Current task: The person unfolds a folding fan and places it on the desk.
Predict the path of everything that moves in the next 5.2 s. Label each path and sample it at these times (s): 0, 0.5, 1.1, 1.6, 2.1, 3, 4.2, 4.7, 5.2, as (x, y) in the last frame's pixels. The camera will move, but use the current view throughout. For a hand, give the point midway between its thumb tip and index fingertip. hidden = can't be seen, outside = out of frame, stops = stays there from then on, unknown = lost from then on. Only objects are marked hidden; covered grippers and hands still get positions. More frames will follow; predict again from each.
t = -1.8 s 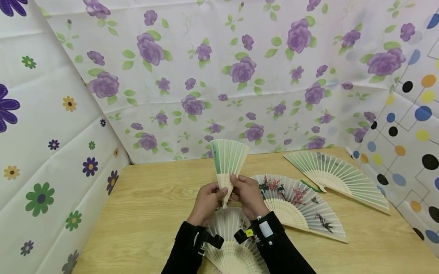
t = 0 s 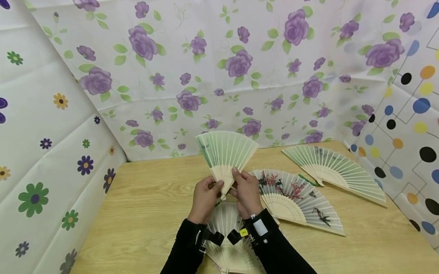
light green folding fan: (226, 158) (226, 158) (221, 155) (221, 153) (220, 153) (219, 151) (218, 149) stops
left hand: (222, 179) (221, 178) (217, 176) (217, 175) (214, 175) stops

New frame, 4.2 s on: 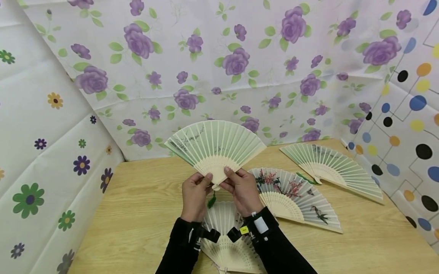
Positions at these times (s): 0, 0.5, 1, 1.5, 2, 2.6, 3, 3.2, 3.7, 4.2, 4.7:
light green folding fan: (216, 148) (214, 148) (216, 147) (213, 146) (214, 146) (212, 145) (212, 144) (214, 143) (212, 143) (214, 144) (203, 148)
left hand: (210, 171) (208, 171) (210, 171) (208, 170) (210, 169) (207, 169) (206, 168) (207, 169) (207, 168) (208, 170) (200, 173)

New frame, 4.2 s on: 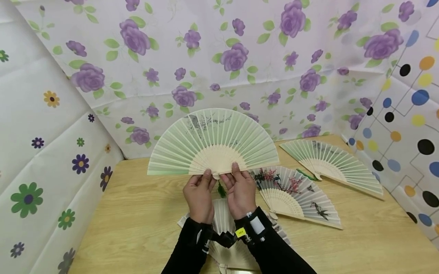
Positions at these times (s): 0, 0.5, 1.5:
light green folding fan: (213, 142) (203, 145) hidden
left hand: (208, 167) (199, 170) unknown
right hand: (230, 161) (219, 161) unknown

